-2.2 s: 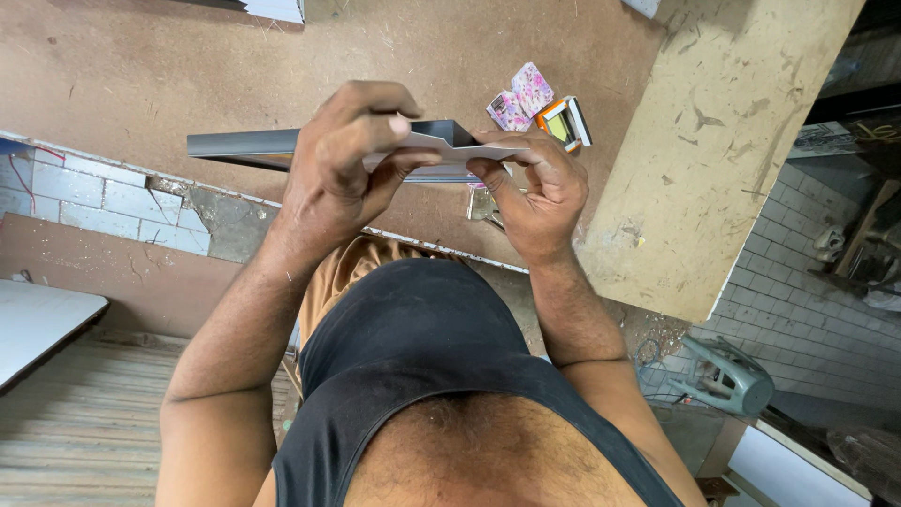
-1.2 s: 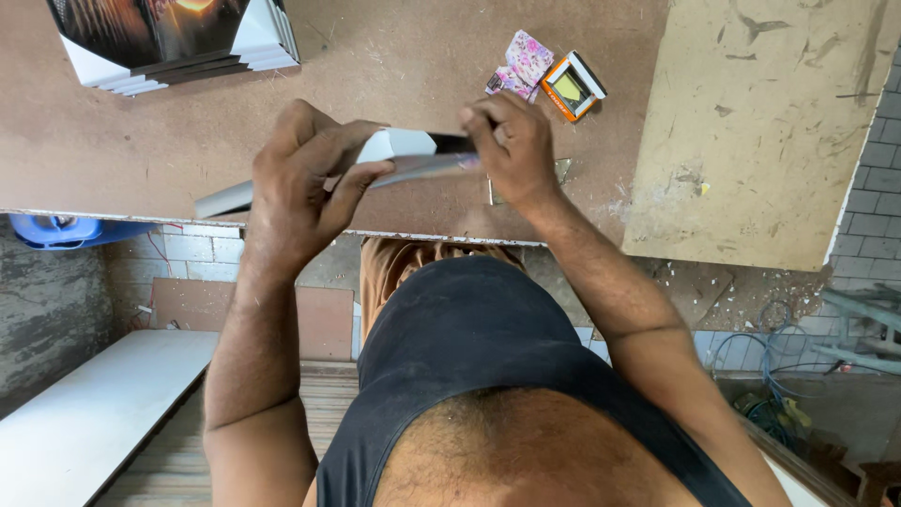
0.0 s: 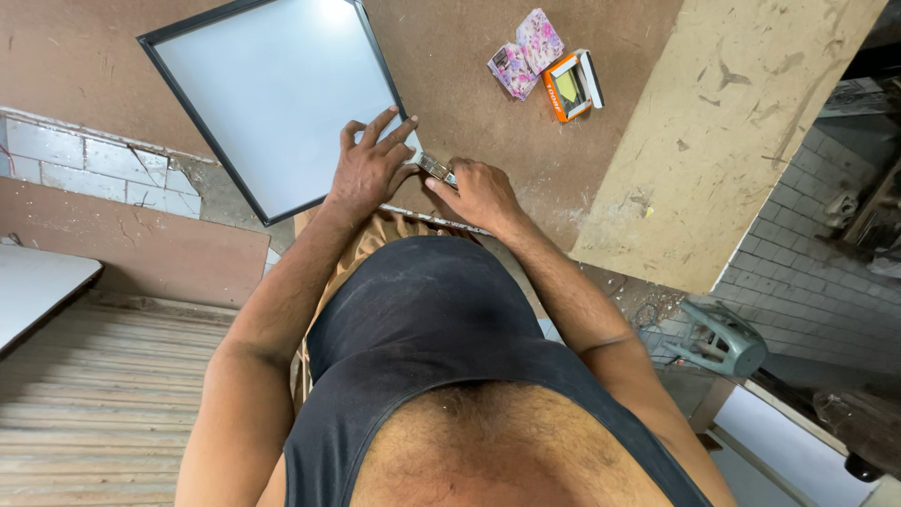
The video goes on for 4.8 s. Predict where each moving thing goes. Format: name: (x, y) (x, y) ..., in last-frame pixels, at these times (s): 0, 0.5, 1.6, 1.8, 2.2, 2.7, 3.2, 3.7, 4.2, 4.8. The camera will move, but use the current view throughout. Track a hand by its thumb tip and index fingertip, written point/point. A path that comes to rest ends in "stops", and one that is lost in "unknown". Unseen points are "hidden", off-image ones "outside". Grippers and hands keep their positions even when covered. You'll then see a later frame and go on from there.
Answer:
black-framed mosque picture: (275, 101) (275, 105) (302, 128) (306, 112) (302, 109) (353, 128) (368, 133) (292, 97) (280, 91) (287, 91)
metal and yellow staple gun: (448, 176) (440, 175) (487, 174) (487, 174) (487, 174) (487, 174) (487, 174) (522, 176) (452, 175) (449, 171)
white card corner protector: (412, 148) (409, 147) (488, 158) (490, 150) hidden hidden hidden outside stops
white card corner protector: hidden hidden (556, 11) (550, 64) (425, 110) (456, 138) (479, 178) (422, 162) (415, 151) (416, 147)
left hand: (413, 172)/(406, 156) (409, 177)/(405, 156) (383, 139)/(363, 85) (424, 135)/(399, 57) (425, 125)/(382, 43) (436, 162)/(430, 129) (476, 200)/(498, 142) (421, 180)/(419, 164) (408, 180)/(407, 160) (416, 171)/(410, 157)
right hand: (429, 183)/(457, 181) (423, 180)/(448, 181) (584, 43)/(580, 44) (565, 119)/(577, 98) (463, 135)/(486, 112) (484, 158)/(500, 122) (480, 141)/(484, 156) (496, 209)/(512, 175) (432, 188)/(458, 191) (425, 178)/(445, 181)

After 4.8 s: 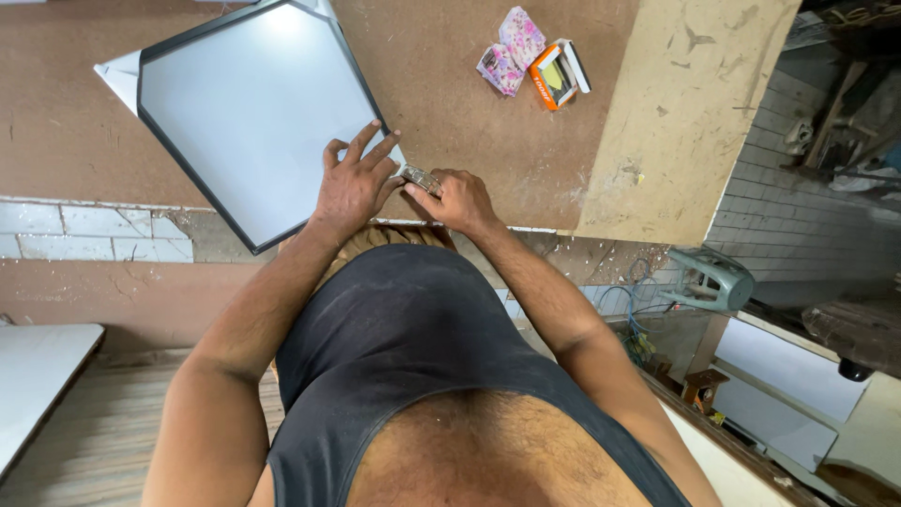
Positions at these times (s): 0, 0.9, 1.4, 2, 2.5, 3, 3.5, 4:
black-framed mosque picture: (260, 124) (580, 147) (385, 155) (307, 143) (315, 162) (317, 173) (280, 102) (249, 108)
metal and yellow staple gun: (429, 183) (527, 156) (527, 156) (527, 156) (527, 156) (527, 156) (471, 147) (431, 165)
white card corner protector: (318, 7) hidden hidden hidden hidden hidden (135, 42) (104, 60)
white card corner protector: (396, 159) (349, 44) (532, 163) (523, 176) (514, 190) (400, 62) outside outside
white card corner protector: hidden hidden (545, 42) (415, 130) (424, 165) (443, 195) (402, 145) (389, 148)
left hand: (399, 183)/(391, 170) (300, 154)/(296, 139) (368, 144)/(359, 89) (423, 153)/(388, 68) (422, 185)/(395, 163) (440, 211)/(450, 155) (409, 166)/(395, 155) (393, 173)/(382, 158)
right hand: (408, 190)/(428, 189) (472, 50)/(483, 41) (566, 94)/(567, 78) (452, 158)/(467, 134) (446, 192)/(463, 151) (419, 148)/(425, 176) (461, 180)/(476, 144) (419, 174)/(444, 174)

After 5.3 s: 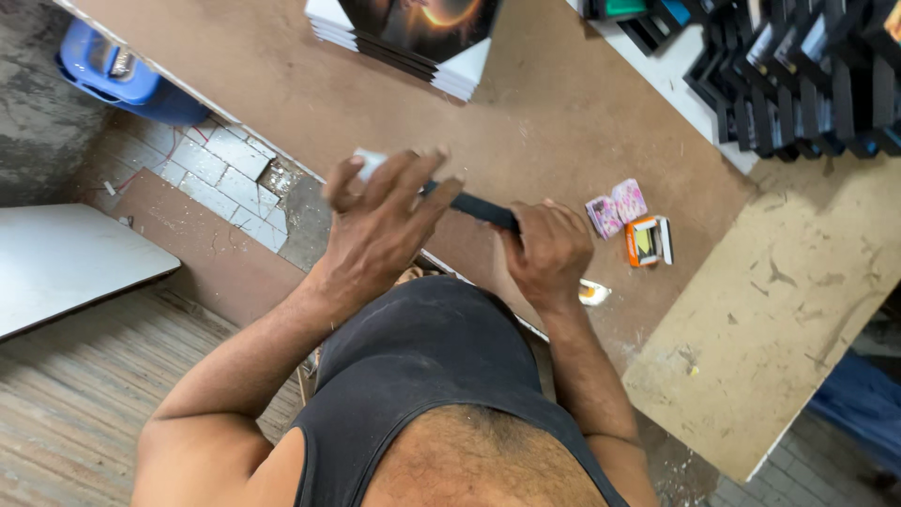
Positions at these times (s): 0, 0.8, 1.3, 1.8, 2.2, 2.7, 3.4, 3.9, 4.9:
black-framed mosque picture: (458, 201) outside outside outside stops
black-framed mosque picture: hidden outside outside outside outside (641, 152) (621, 154) (601, 130) (577, 110)
black-framed mosque picture: hidden hidden hidden hidden hidden outside outside (505, 108) (492, 189)
left hand: (428, 210)/(430, 188) (167, 28)/(182, 23) outside unknown
right hand: (498, 223)/(513, 213) (485, 148)/(482, 134) (597, 160)/(592, 159) (738, 11)/(706, 27) (723, 33)/(709, 32) (607, 271)/(600, 262) (593, 240)/(596, 229) (591, 216)/(597, 204) (645, 213)/(646, 208)

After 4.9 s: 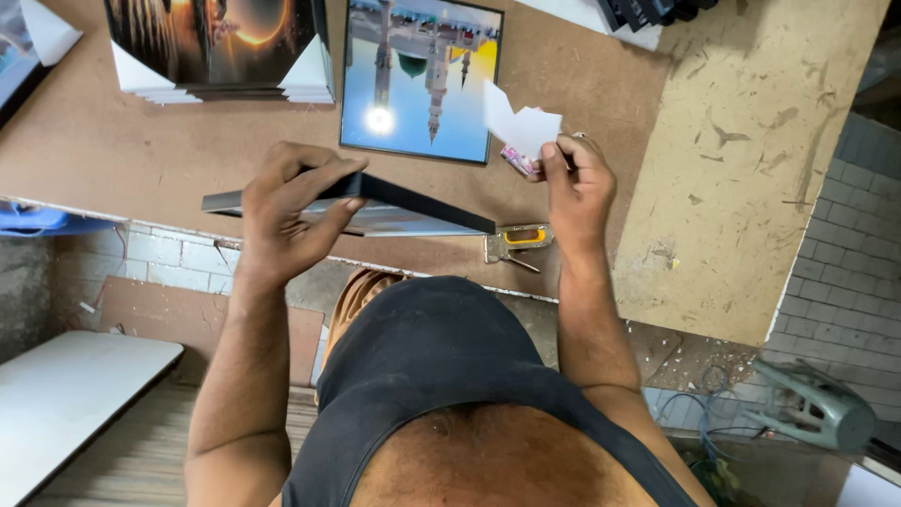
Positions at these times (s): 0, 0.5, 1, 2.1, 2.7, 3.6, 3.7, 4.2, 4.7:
black-framed mosque picture: (352, 211) (345, 209) (346, 220) (284, 247) (280, 247) (296, 219) (311, 216) (330, 224) (360, 194)
metal and yellow staple gun: (518, 241) (518, 241) hidden (454, 240) (413, 237) (511, 177) stops
white card corner protector: (520, 124) (431, 191) (404, 211) (392, 236) (400, 230) (407, 212) (404, 203) (360, 209) (480, 195)
left hand: (362, 200)/(358, 159) (421, 206)/(394, 150) (396, 228)/(384, 208) (399, 251)/(392, 238) (407, 245)/(397, 235) (414, 241)/(398, 215) (401, 260)/(381, 225) (362, 263)/(362, 242) (444, 219)/(455, 198)
right hand: (548, 156)/(548, 149) (462, 211)/(477, 194) (436, 228)/(442, 202) (466, 264)/(474, 235) (424, 246)/(444, 234) (423, 248)/(418, 212) (424, 244)/(419, 208) (372, 220)/(367, 204) (515, 139)/(542, 115)

